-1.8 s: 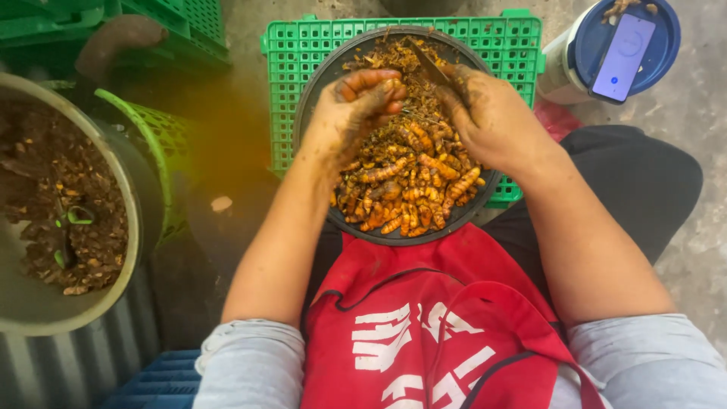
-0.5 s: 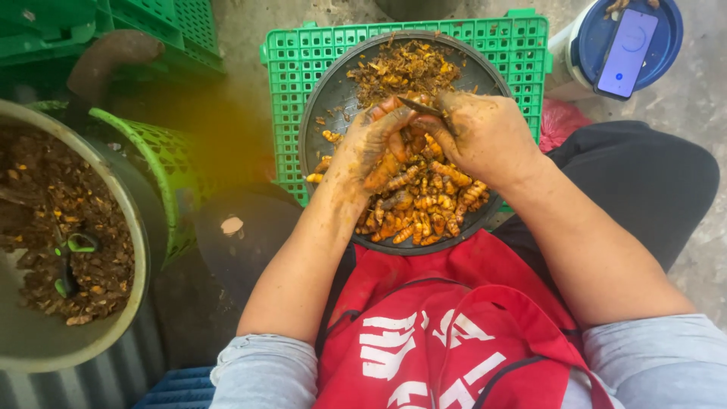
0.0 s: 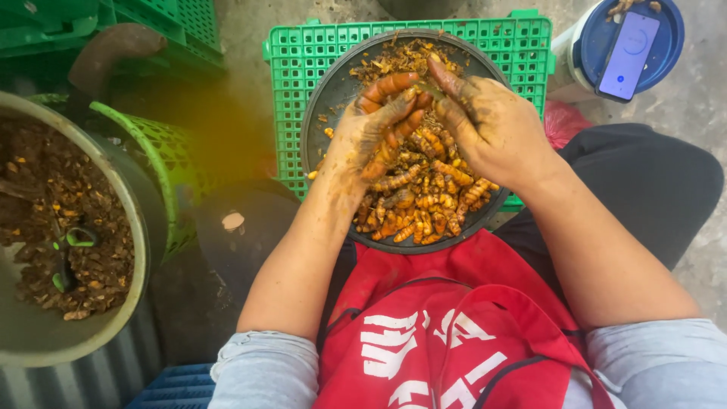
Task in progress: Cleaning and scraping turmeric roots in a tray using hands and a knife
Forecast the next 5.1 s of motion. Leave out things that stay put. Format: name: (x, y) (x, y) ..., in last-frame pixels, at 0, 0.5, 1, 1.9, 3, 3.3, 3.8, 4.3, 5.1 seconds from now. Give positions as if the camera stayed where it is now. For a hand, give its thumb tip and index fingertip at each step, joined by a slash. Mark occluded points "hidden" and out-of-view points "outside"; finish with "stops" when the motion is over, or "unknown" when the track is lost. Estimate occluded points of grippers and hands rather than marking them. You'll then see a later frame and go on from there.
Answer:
small knife with brown handle: (452, 107) (442, 117) (440, 118) (440, 109) (440, 109) (450, 114) (445, 113) stops
left hand: (410, 102)/(412, 80) (404, 95)/(407, 79) (406, 95)/(411, 81) (407, 98)/(408, 82) (413, 96)/(407, 80) (412, 93)/(406, 82) (416, 97)/(400, 76) (413, 100)/(391, 70) (411, 105)/(389, 82)
right hand: (445, 108)/(433, 60) (432, 125)/(421, 69) (434, 123)/(422, 74) (439, 113)/(421, 72) (436, 117)/(423, 73) (440, 114)/(424, 69) (440, 116)/(429, 70) (439, 120)/(425, 76) (432, 117)/(423, 74)

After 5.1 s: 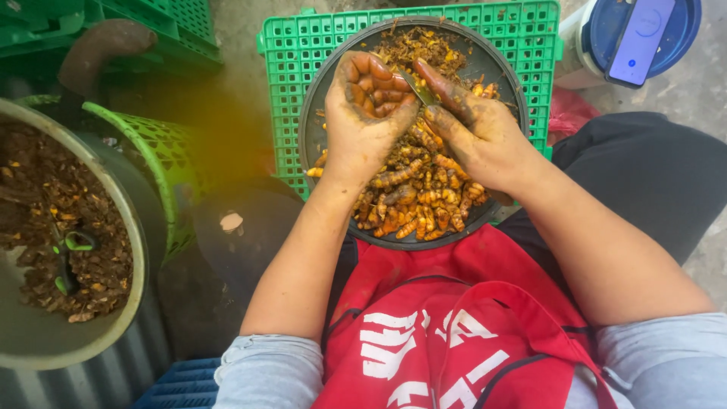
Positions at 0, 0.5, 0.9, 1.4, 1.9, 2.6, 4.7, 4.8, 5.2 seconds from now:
small knife with brown handle: (441, 109) (466, 128) (447, 113) (442, 113) (441, 109) (454, 134) (454, 133) (490, 112) (514, 87)
left hand: (409, 100)/(385, 77) (420, 96)/(394, 73) (413, 88)/(393, 64) (410, 89)/(399, 58) stops
right hand: (432, 113)/(422, 67) (450, 97)/(421, 66) (438, 113)/(422, 60) (438, 115)/(432, 58) (434, 108)/(426, 63) (433, 107)/(425, 59) (455, 146)/(459, 131) (485, 128)/(483, 105) (511, 100)/(503, 57)

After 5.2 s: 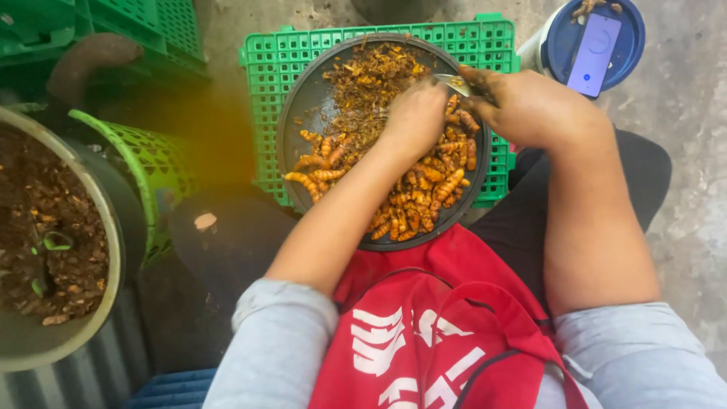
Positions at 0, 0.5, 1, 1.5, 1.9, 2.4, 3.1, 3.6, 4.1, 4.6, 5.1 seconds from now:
small knife with brown handle: (471, 92) (465, 90) (404, 92) (402, 99) (407, 110) (414, 86) (410, 92) (408, 101) (408, 91) (408, 104) (407, 101)
left hand: (430, 106)/(444, 94) (390, 107)/(397, 83) (376, 98)/(376, 86) (381, 94)/(385, 76) (384, 98)/(392, 80) (378, 88)/(384, 77) (387, 96)/(389, 85) (380, 96)/(383, 84) (380, 98)/(384, 89) (381, 97)/(387, 84) (386, 100)/(391, 87)
right hand: (468, 103)/(462, 66) (458, 110)/(441, 69) (376, 119)/(403, 86) (373, 106)/(409, 106) (375, 114)/(409, 114) (402, 96)/(414, 89) (375, 118)/(409, 101) (374, 107)/(406, 107) (370, 112)/(412, 95) (370, 123)/(403, 113) (367, 117)/(410, 108)

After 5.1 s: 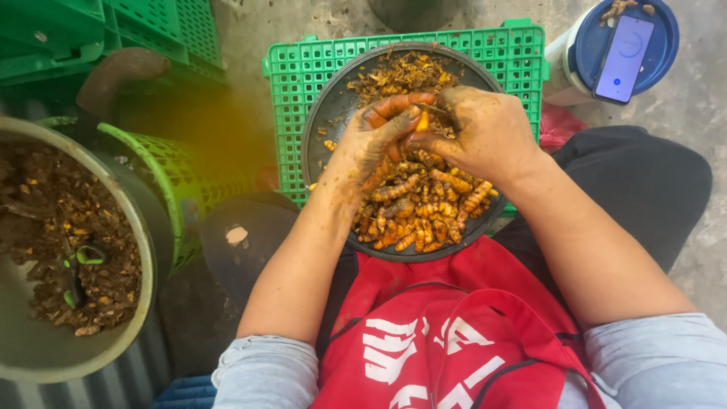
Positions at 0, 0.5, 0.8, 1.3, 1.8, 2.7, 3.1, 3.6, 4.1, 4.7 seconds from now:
small knife with brown handle: (444, 115) (446, 111) (439, 126) (448, 107) (430, 117) (430, 116) (430, 119) (434, 114) (453, 144) (436, 120)
finger-shaped turmeric root: (423, 120) (422, 115) (422, 114) (411, 104) (414, 103) (412, 108) (412, 109) (416, 105) (421, 111) (413, 98)
left hand: (420, 112)/(424, 98) (420, 104)/(425, 91) (413, 113)/(417, 97) (404, 104)/(414, 82) (404, 107)/(409, 89) (405, 110)/(406, 94) (406, 108)/(406, 92) (412, 109)/(404, 96) (417, 113)/(412, 101) (406, 109)/(407, 84)
right hand: (404, 132)/(445, 121) (402, 128)/(443, 117) (402, 129)/(439, 129) (438, 117)/(433, 116) (421, 124)/(417, 73) (424, 126)/(414, 78) (432, 119)/(414, 80) (430, 112)/(413, 78) (431, 102)/(405, 82) (426, 123)/(418, 74)

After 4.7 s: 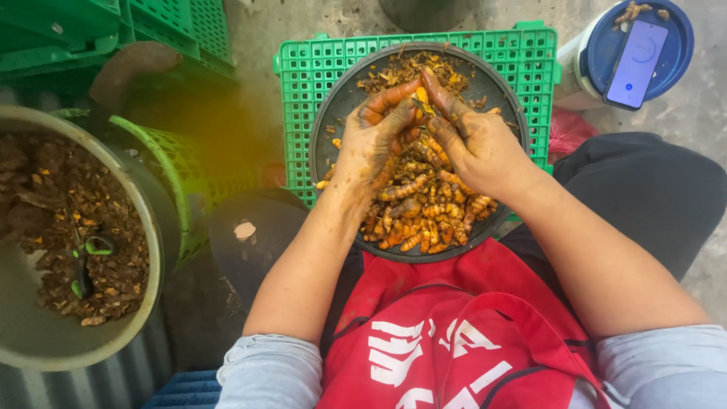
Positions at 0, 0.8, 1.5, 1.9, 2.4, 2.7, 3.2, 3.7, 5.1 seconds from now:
small knife with brown handle: (443, 120) (446, 118) (444, 121) (456, 123) (465, 138) (445, 123) (453, 109) (443, 119) (449, 114)
finger-shaped turmeric root: (420, 99) (422, 103) (421, 108) (424, 109) (424, 107) (418, 96) (429, 112) (416, 107) (421, 100)
left hand: (414, 110)/(415, 84) (415, 109)/(419, 88) (413, 108)/(412, 96) (424, 102)/(419, 91) (419, 105)/(418, 94) (408, 99)/(415, 83) (420, 115)/(424, 97) (408, 106)/(413, 88) (412, 102)/(417, 83)
right hand: (434, 123)/(427, 75) (434, 115)/(430, 70) (437, 121)/(426, 80) (445, 115)/(424, 91) (455, 107)/(431, 89) (437, 126)/(429, 79) (443, 109)/(429, 70) (435, 120)/(421, 79) (439, 104)/(424, 68)

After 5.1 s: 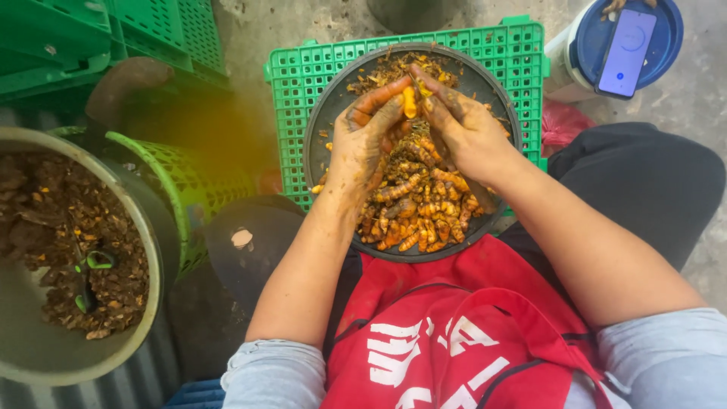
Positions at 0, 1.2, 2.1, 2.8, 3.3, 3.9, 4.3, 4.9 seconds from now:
right hand: (427, 104)/(410, 69) (422, 116)/(409, 84) (419, 122)/(415, 75) (414, 121)/(398, 77) (425, 121)/(408, 86) (421, 123)/(408, 78) (426, 118)/(410, 77) (419, 126)/(412, 73)

